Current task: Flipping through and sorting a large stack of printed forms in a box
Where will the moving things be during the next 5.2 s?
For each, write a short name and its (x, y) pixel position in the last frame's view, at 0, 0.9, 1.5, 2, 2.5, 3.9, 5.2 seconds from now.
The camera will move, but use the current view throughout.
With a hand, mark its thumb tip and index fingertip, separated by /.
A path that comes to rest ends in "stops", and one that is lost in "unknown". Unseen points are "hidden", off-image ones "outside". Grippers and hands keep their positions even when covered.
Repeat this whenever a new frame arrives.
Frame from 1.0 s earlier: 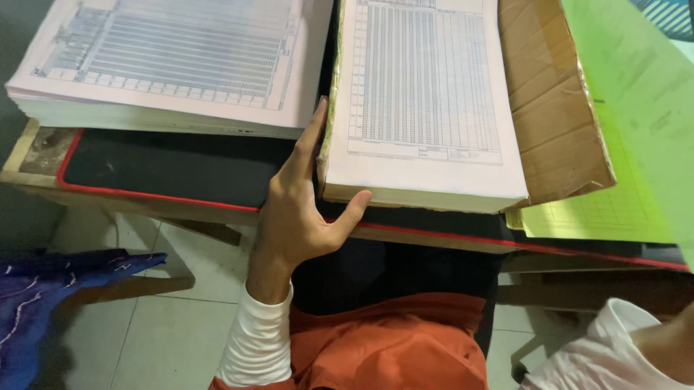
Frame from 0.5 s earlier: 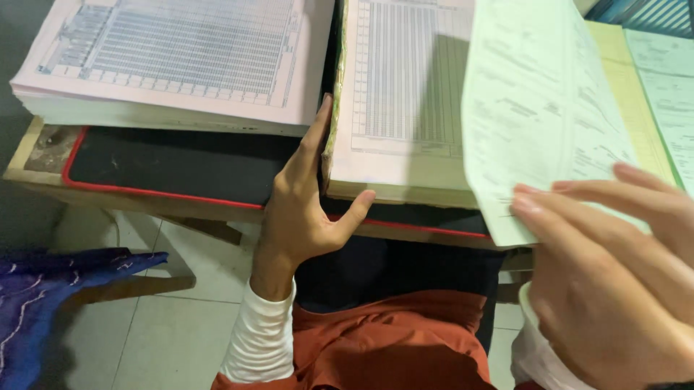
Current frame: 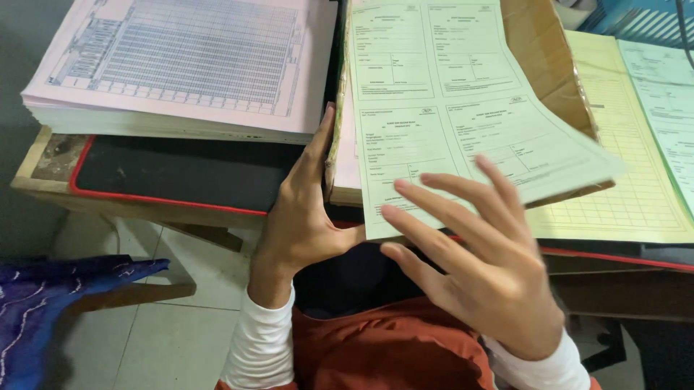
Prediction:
light green printed form: (450, 103) (427, 85) (427, 85) (427, 85) (427, 85) hidden hidden
yellow printed form: (629, 135) (629, 135) (625, 138) (641, 174) (619, 145) (443, 94) (443, 94)
pink printed form: (190, 52) (190, 52) (190, 52) (190, 52) (190, 52) (190, 52) (274, 63)
left hand: (389, 224)/(327, 120) (362, 190)/(325, 119) (362, 196)/(324, 117) (365, 199)/(326, 117) (367, 200)/(330, 121) (373, 197)/(324, 121) (308, 163)/(303, 148)
right hand: (388, 242)/(393, 210) (485, 188)/(566, 136) (596, 244)/(580, 212) (690, 199)/outside (643, 198)/(646, 196) (472, 196)/(575, 132) (483, 199)/(575, 138)

